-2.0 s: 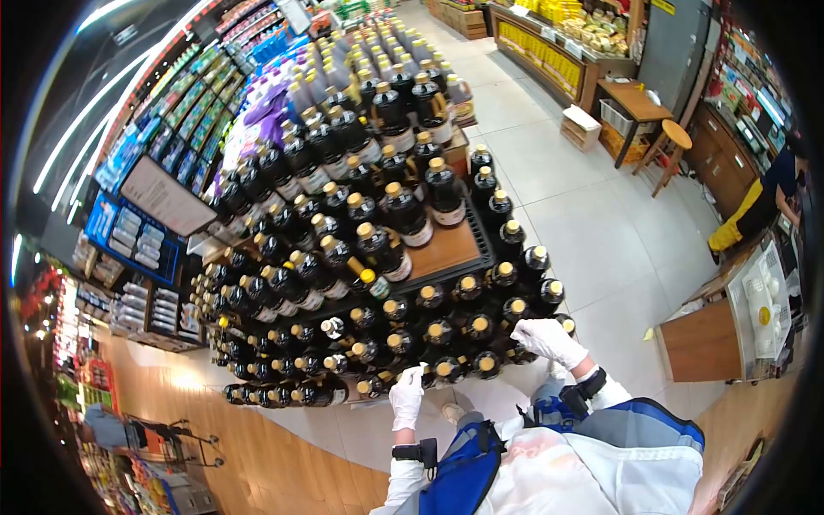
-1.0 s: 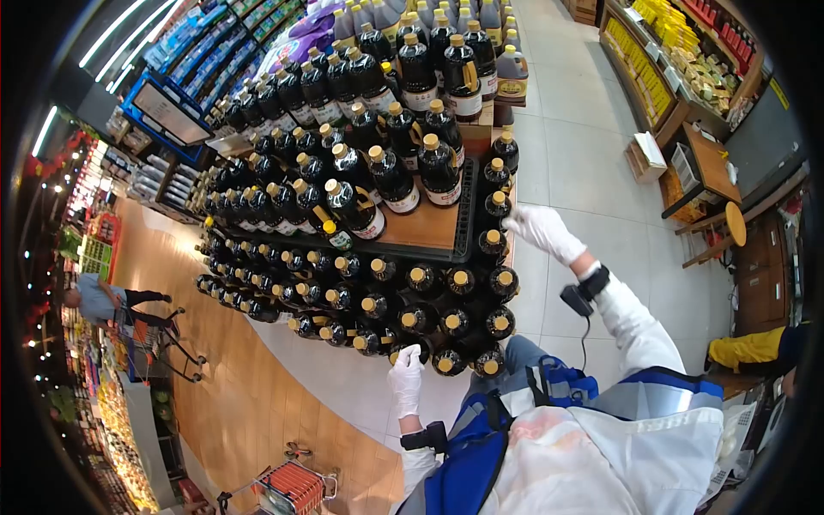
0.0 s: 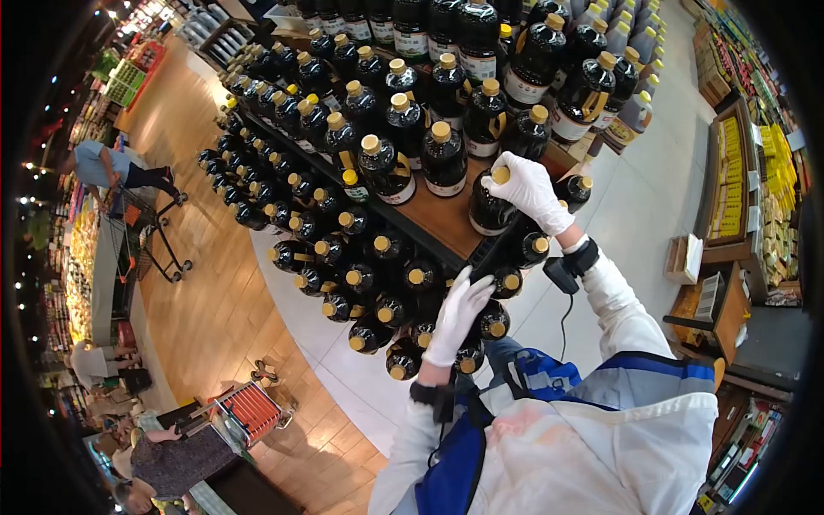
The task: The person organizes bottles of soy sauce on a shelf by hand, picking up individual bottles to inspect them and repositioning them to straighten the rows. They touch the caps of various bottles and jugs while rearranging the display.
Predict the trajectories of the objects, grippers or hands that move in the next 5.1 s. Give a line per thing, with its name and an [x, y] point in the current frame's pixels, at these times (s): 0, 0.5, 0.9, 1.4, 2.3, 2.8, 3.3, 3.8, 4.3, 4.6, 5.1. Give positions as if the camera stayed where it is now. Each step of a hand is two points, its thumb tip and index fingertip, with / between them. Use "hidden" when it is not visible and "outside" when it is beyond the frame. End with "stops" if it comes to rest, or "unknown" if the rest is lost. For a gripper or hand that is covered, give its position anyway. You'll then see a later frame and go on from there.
dark soy sauce bottle with gold cap: [492, 202] [457, 223] [459, 219] [457, 220] [457, 220] [457, 220] [457, 220] [457, 220] [458, 202] [454, 207] [440, 210]
dark soy sauce bottle with gold cap: [525, 136] [525, 136] [521, 146] [521, 148] [554, 233] [514, 189] [493, 185] [499, 172] [491, 170] stops
left hand: [461, 283]/[472, 267] [433, 236]/[463, 223] [431, 233]/[473, 224] [484, 257]/[501, 253] [535, 246]/[569, 229] [506, 195]/[529, 171] [478, 185]/[494, 168] [495, 190]/[521, 192] [466, 206]/[446, 206] [474, 198]/[445, 188] [466, 196]/[445, 188]
right hand: [486, 180]/[501, 169] [448, 219]/[454, 204] [501, 131]/[515, 114] [526, 113]/[545, 116] [574, 241]/[574, 227] [545, 190]/[541, 175] [498, 166]/[495, 156] [501, 144]/[498, 137] [440, 147]/[427, 123] [439, 146]/[434, 132] [437, 153]/[429, 143]

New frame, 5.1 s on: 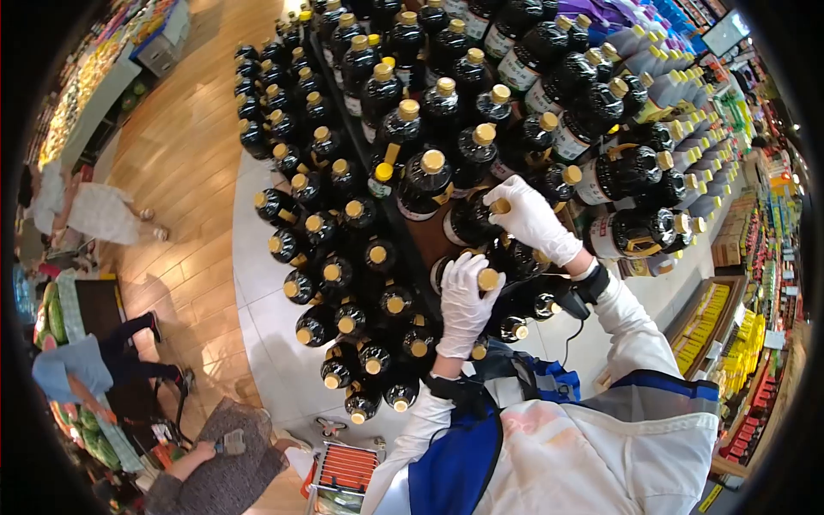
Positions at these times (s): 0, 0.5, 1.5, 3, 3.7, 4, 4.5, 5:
dark soy sauce bottle with gold cap: [466, 277] [477, 282] [479, 290] [469, 291] stops
dark soy sauce bottle with gold cap: [520, 257] [520, 257] [520, 257] [530, 242] [523, 244] [523, 250] stops
dark soy sauce bottle with gold cap: [474, 219] [469, 219] [445, 234] [453, 231] stops
dark soy sauce bottle with gold cap: [554, 184] [554, 184] [554, 184] [551, 207] [545, 222] [551, 213] [528, 206] [509, 202]
left hand: [498, 277]/[484, 261] [494, 300]/[460, 255] [494, 307]/[462, 266] [554, 238]/[556, 237] [549, 235]/[552, 244] [547, 249]/[552, 252] [558, 255]/[562, 262] [556, 246]/[554, 256]
right hand: [495, 218]/[493, 204] [485, 227]/[487, 213] [447, 230]/[453, 219] [575, 223]/[574, 204] [571, 252]/[571, 230] [569, 215]/[580, 205] [550, 183]/[564, 183] [527, 197]/[534, 183]

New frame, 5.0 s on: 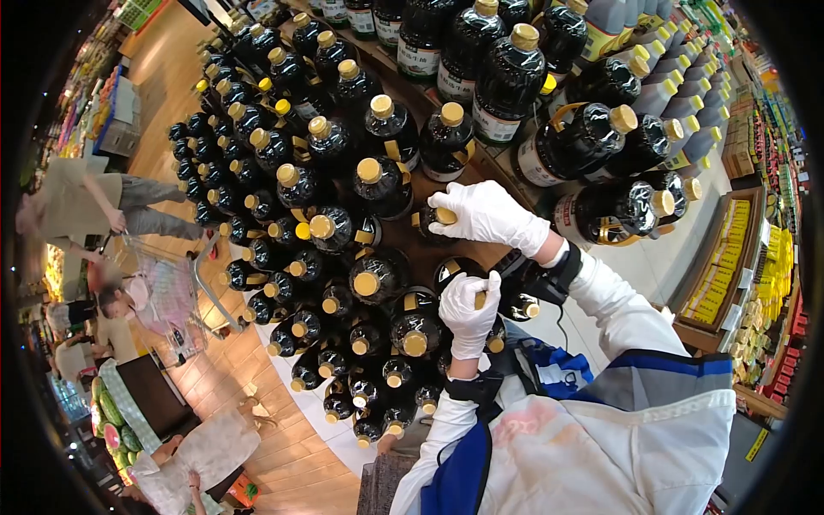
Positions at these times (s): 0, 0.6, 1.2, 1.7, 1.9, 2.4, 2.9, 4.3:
dark soy sauce bottle with gold cap: [438, 220] [420, 244] [425, 234] stops
left hand: [489, 273]/[484, 288] [479, 275]/[480, 290] [472, 270]/[475, 277] [472, 270]/[469, 279] [480, 269]/[477, 282] [524, 335]/[518, 330] [638, 324]/[639, 323] [687, 219]/[679, 202]
right hand: [435, 228]/[443, 205] [399, 240]/[419, 220] [514, 247]/[515, 248] [576, 306]/[573, 312] [590, 320]/[587, 323] [657, 335]/[652, 339] [700, 323]/[694, 329] [720, 191]/[713, 191]

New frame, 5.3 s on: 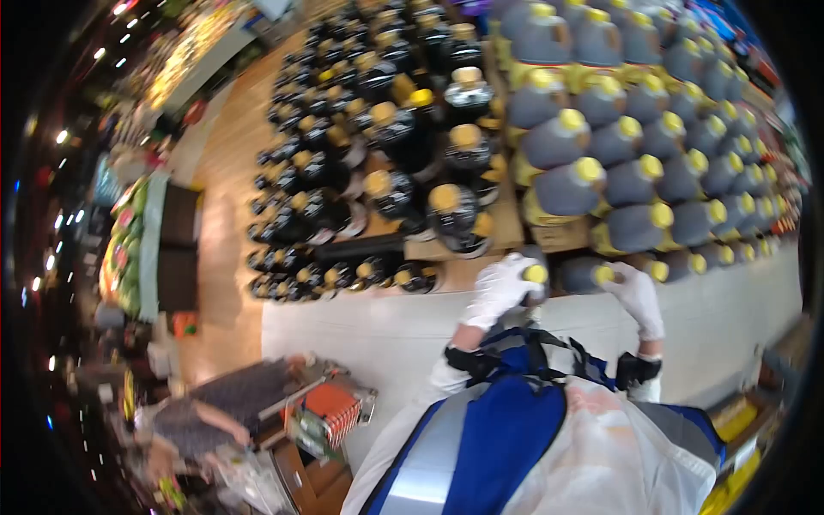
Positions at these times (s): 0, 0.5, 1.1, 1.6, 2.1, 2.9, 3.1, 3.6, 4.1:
left hand: [534, 289]/[532, 269] [540, 287]/[532, 262] [413, 301]/[413, 296] [352, 291]/[353, 289] [373, 287]/[377, 278] [405, 283]/[409, 269] [406, 281]/[408, 269] [404, 281]/[406, 271] [354, 280]/[357, 271]
right hand: [601, 281]/[607, 265] [609, 281]/[614, 268] [573, 295]/[574, 312] [489, 297]/[491, 313] [484, 301]/[487, 318] [505, 303]/[506, 318] [500, 302]/[500, 318] [481, 314]/[483, 329] [461, 309]/[468, 322]

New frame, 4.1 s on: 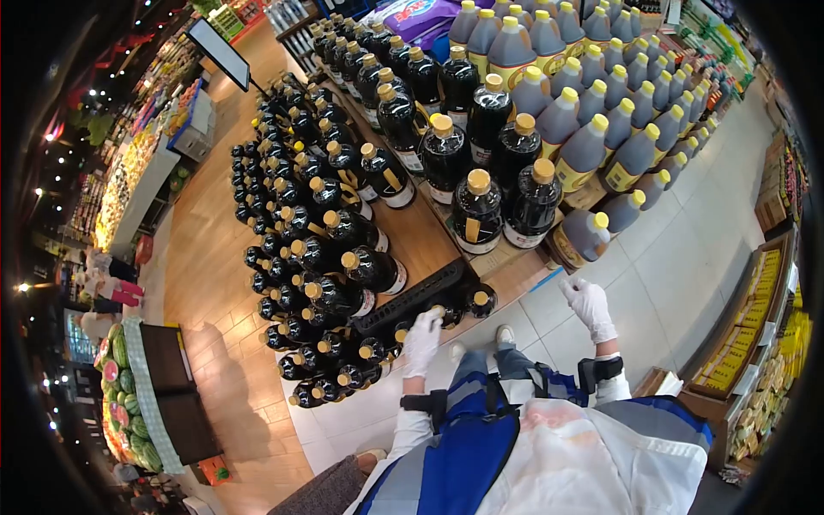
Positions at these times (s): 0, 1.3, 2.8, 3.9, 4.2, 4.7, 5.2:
left hand: [441, 321]/[438, 311] [288, 400]/[288, 396] [214, 390]/[217, 397] [185, 262]/[188, 268] [175, 238]/[178, 242] [181, 201]/[184, 202] [177, 191]/[180, 191]
right hand: [563, 283]/[570, 293] [415, 349]/[425, 353] [218, 346]/[226, 354] [200, 212]/[205, 219] [189, 186]/[194, 190] [194, 154]/[199, 155] [190, 150]/[195, 152]

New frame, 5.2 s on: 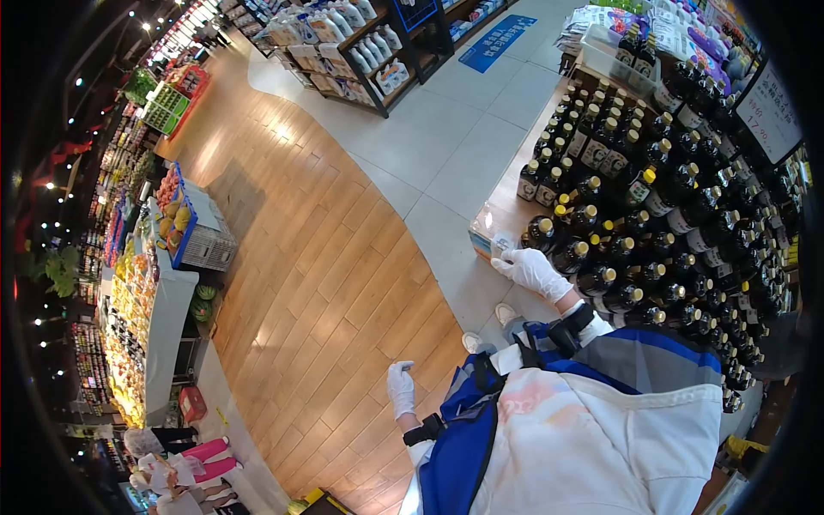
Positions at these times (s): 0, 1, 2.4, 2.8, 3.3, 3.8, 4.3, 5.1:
left hand: [403, 370]/[411, 365] [403, 378]/[411, 374] [470, 450]/[476, 445] [487, 457]/[492, 452] [565, 426]/[569, 422] [662, 385]/[664, 376] [698, 326]/[692, 315] [703, 150]/[709, 138]
right hand: [496, 262]/[503, 264] [487, 242]/[494, 242] [588, 369]/[592, 369] [629, 389]/[629, 386] [709, 371]/[705, 374] [763, 355]/[760, 362] [781, 341]/[778, 347] [750, 331]/[748, 343]

